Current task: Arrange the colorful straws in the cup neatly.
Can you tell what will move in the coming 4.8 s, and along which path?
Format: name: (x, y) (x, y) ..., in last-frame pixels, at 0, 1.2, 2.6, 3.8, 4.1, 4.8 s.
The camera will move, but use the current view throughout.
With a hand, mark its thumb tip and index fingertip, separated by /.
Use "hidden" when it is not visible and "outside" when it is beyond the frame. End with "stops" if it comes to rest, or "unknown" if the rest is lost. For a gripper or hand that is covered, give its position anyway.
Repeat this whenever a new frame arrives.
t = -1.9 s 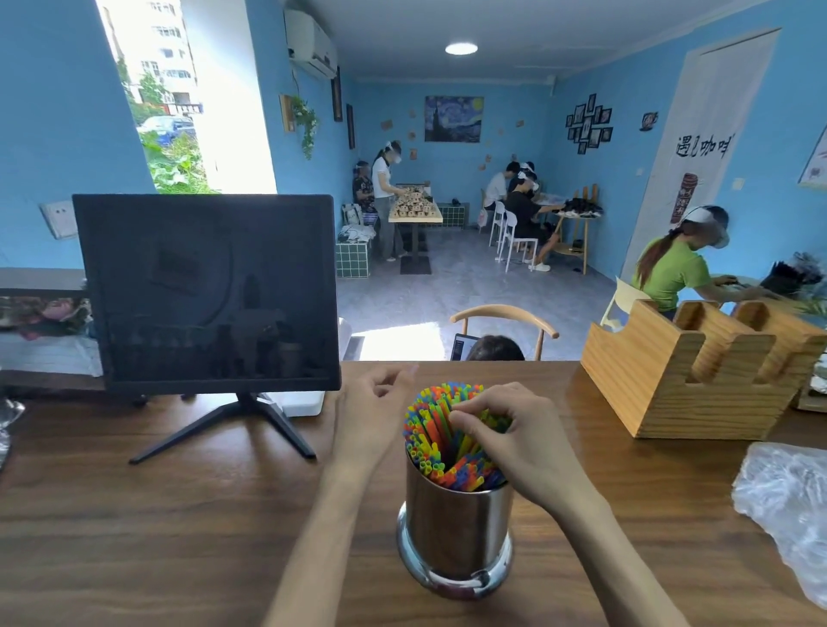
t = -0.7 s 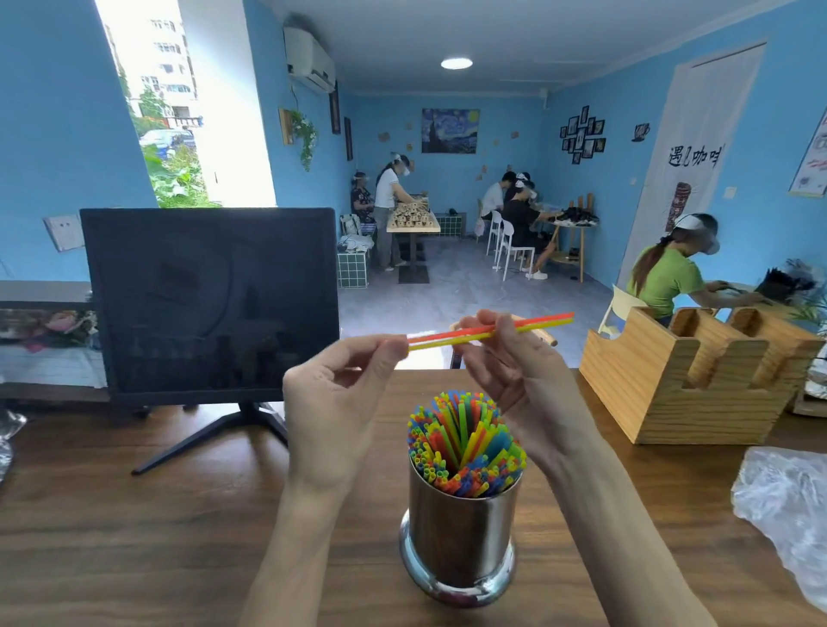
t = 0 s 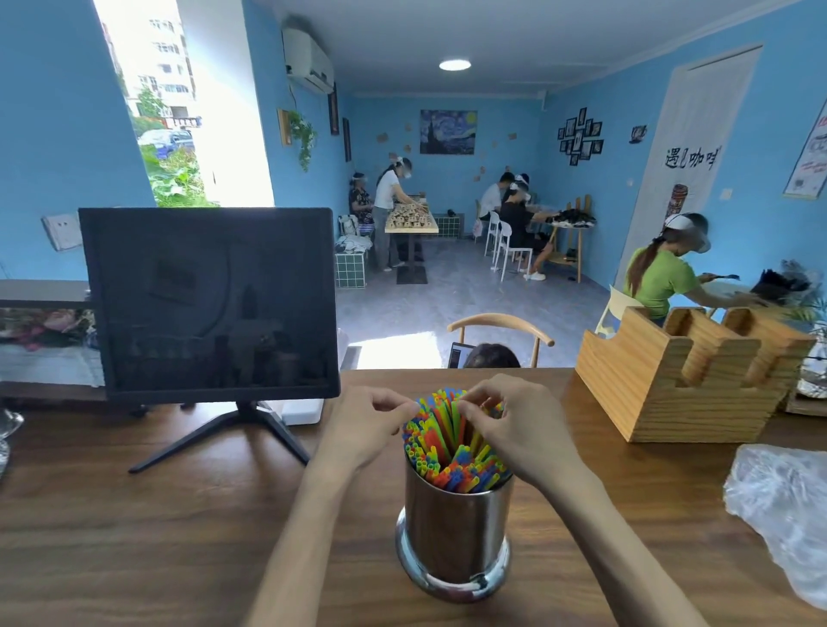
yellow and blue straws: hidden hidden (437, 376) (499, 347) (476, 383) hidden
left hand: (418, 402)/(419, 407) (419, 384)/(422, 385) (428, 324)/(431, 311) (418, 381)/(414, 375) (430, 401)/(428, 392) (425, 363)/(427, 356)
right hand: (457, 402)/(460, 401) (552, 316)/(541, 314) (434, 401)/(431, 363) (509, 316)/(502, 314) (462, 384)/(468, 340) (465, 390)/(462, 390)

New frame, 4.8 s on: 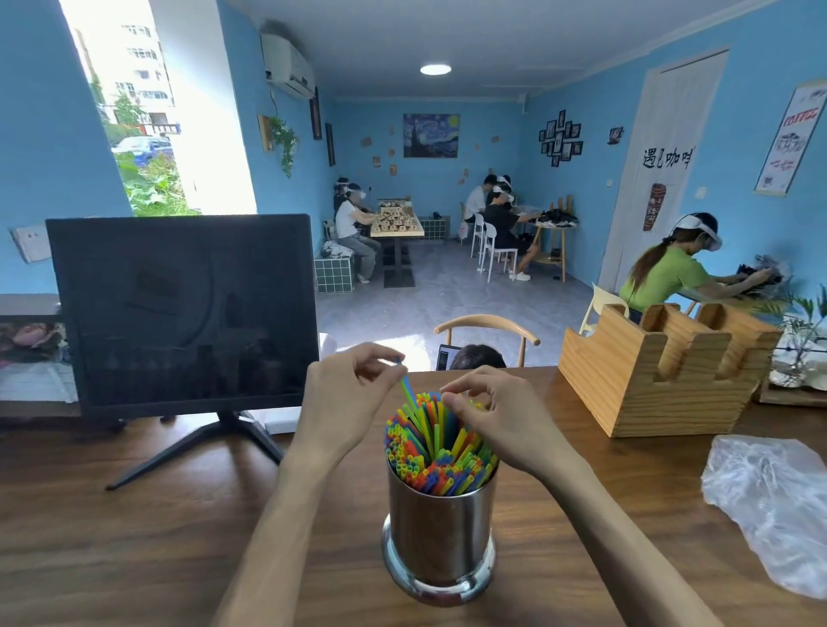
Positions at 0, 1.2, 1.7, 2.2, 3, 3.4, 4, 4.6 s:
blue and green straws: (412, 401) (453, 348) (468, 354) hidden hidden hidden hidden hidden
pair of blue straws: hidden hidden hidden hidden (430, 333) (469, 318) (447, 372) hidden
left hand: (403, 367)/(405, 360) (415, 379)/(409, 364) (406, 379)/(413, 376) (445, 378)/(444, 396) (418, 274)/(411, 280) (406, 370)/(406, 367) (422, 373)/(423, 358) (419, 400)/(433, 385)
right hand: (444, 393)/(441, 392) (468, 333)/(458, 332) (455, 364)/(483, 287) (468, 367)/(453, 403) (433, 357)/(396, 409) (479, 291)/(460, 296) (437, 393)/(448, 314) (457, 387)/(446, 375)

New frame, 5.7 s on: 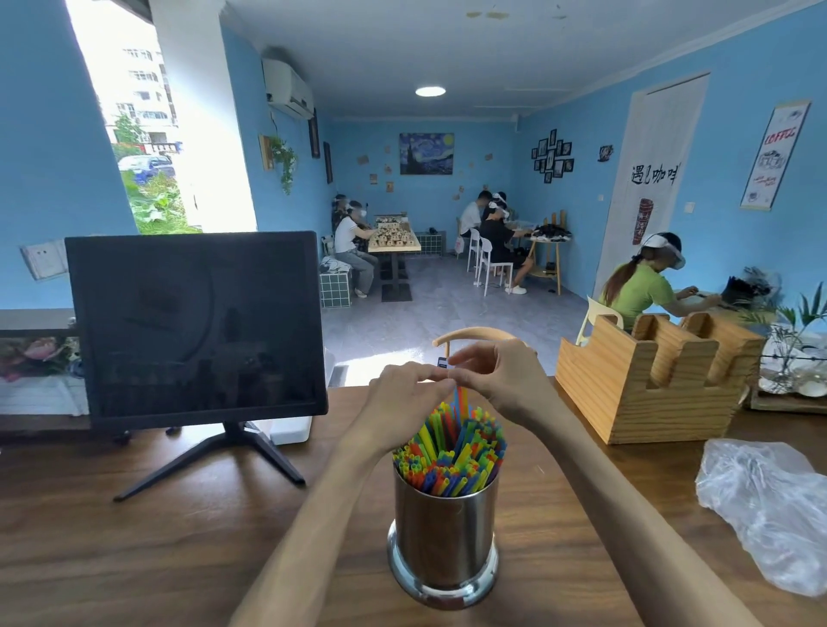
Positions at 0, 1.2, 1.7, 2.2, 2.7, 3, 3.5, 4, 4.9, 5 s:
yellow, orange and blue straws: (460, 403) (453, 342) (469, 364) hidden hidden hidden hidden hidden hidden hidden
green straw: hidden hidden hidden hidden (476, 398) (449, 374) (484, 366) (462, 412) hidden hidden
bunch of blue straws: hidden hidden hidden hidden hidden hidden (470, 429) (470, 429) (456, 393) (450, 386)
left hand: (453, 376)/(454, 372) (403, 338)/(394, 335) (470, 434)/(464, 425) (428, 390)/(430, 394) (441, 391)/(442, 378) (448, 364)/(456, 372) (433, 388)/(428, 375) (446, 407)/(446, 406) (426, 387)/(429, 384) (447, 384)/(441, 376)
right hand: (445, 372)/(447, 365) (511, 338)/(510, 335) (465, 331)/(481, 284) (474, 366)/(464, 381) (462, 355)/(468, 366) (453, 338)/(441, 332) (515, 352)/(511, 361) (454, 370)/(462, 358) (437, 351)/(445, 370) (429, 338)/(432, 353)

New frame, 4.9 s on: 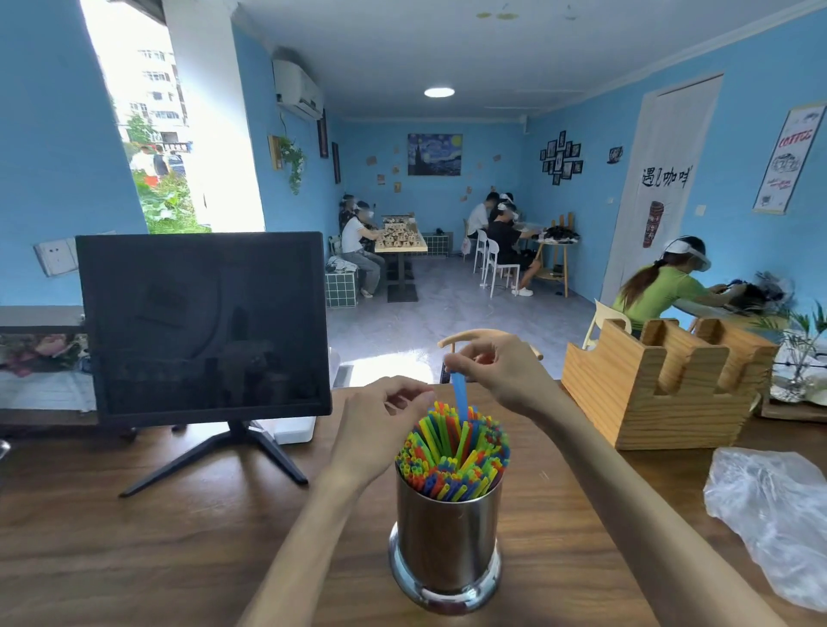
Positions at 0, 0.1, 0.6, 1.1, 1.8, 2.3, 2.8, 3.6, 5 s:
bunch of blue straws: (460, 397) (454, 389) (413, 342) (429, 350) (462, 438) (462, 438) (462, 438) hidden hidden
yellow straw: hidden hidden hidden hidden hidden (441, 375) (503, 345) hidden hidden
left hand: (430, 390)/(433, 387) (451, 387)/(446, 379) (408, 329)/(409, 324) (418, 365)/(414, 355) (442, 401)/(445, 398) (432, 320)/(434, 314) (440, 399)/(439, 398) (434, 368)/(437, 362) (422, 414)/(429, 410)
right hand: (442, 354)/(449, 373) (433, 341)/(436, 355) (446, 386)/(433, 390) (479, 318)/(464, 317) (447, 406)/(445, 406) (446, 387)/(435, 373) (549, 303)/(537, 306) (450, 402)/(450, 408) (443, 406)/(444, 410)

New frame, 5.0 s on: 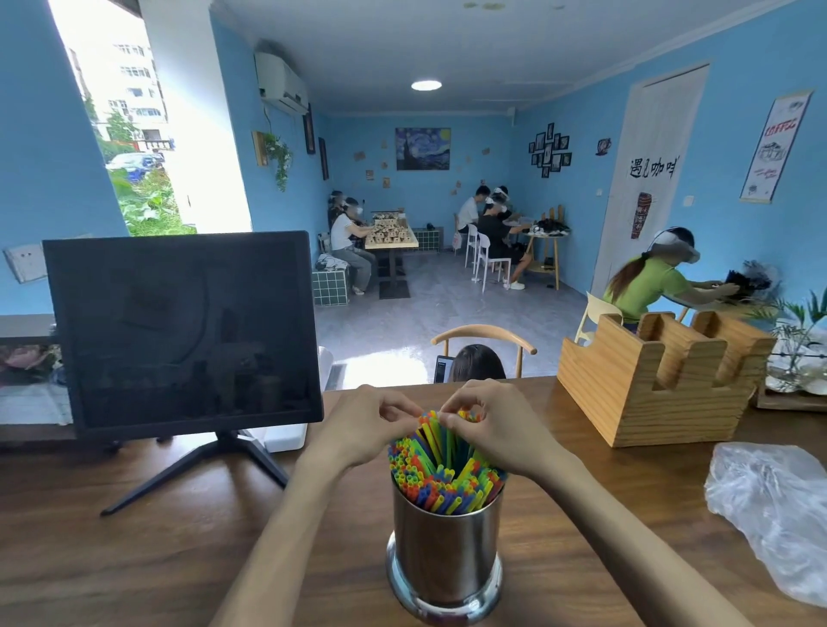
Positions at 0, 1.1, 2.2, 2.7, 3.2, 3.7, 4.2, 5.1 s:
orange and yellow straws: hidden hidden (450, 329) (467, 338) (505, 374) (467, 416) hidden hidden
blue straw: hidden hidden hidden hidden hidden hidden (419, 416) (471, 407)
left hand: (417, 421)/(424, 416) (426, 430)/(433, 423) (362, 305)/(369, 298) (377, 370)/(387, 362) (386, 408)/(388, 401) (405, 420)/(409, 421) (406, 373)/(412, 373) (432, 418)/(445, 404)
right hand: (439, 411)/(440, 415) (442, 414)/(442, 418) (503, 336)/(487, 328) (560, 356)/(493, 309) (476, 324)/(490, 379) (426, 399)/(438, 396) (443, 399)/(423, 397) (460, 376)/(463, 348)

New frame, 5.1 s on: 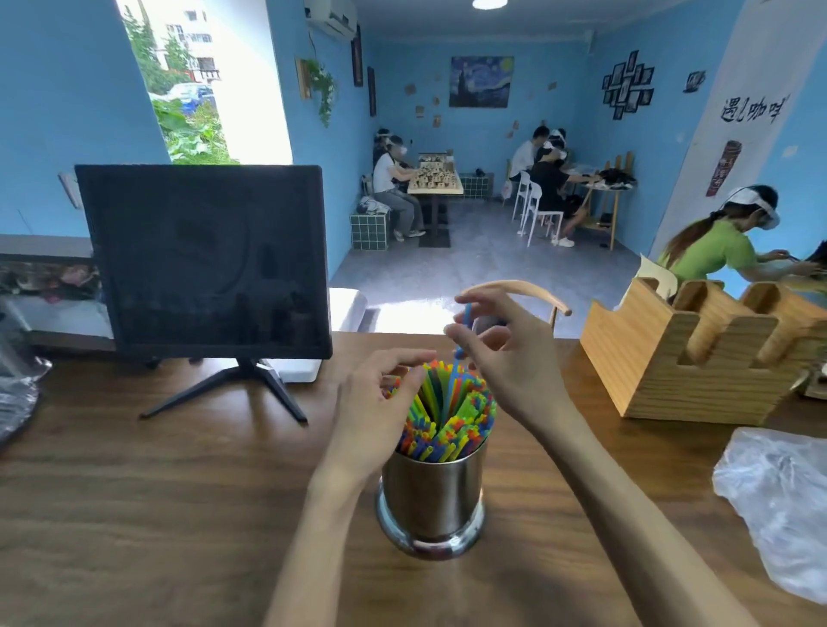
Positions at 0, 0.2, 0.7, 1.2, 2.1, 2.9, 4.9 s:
bunch of blue and yellow straws: hidden hidden hidden hidden (427, 353) (424, 336) hidden
left hand: (419, 366)/(432, 353) (422, 369)/(426, 352) (453, 393)/(457, 376) (447, 392)/(451, 368) (446, 328)/(447, 326) (395, 269)/(421, 282) unknown
right hand: (450, 327)/(456, 299) (436, 379)/(434, 379) (484, 374)/(471, 379) (476, 377)/(474, 379) (437, 385)/(428, 368) (430, 404)/(422, 397) unknown

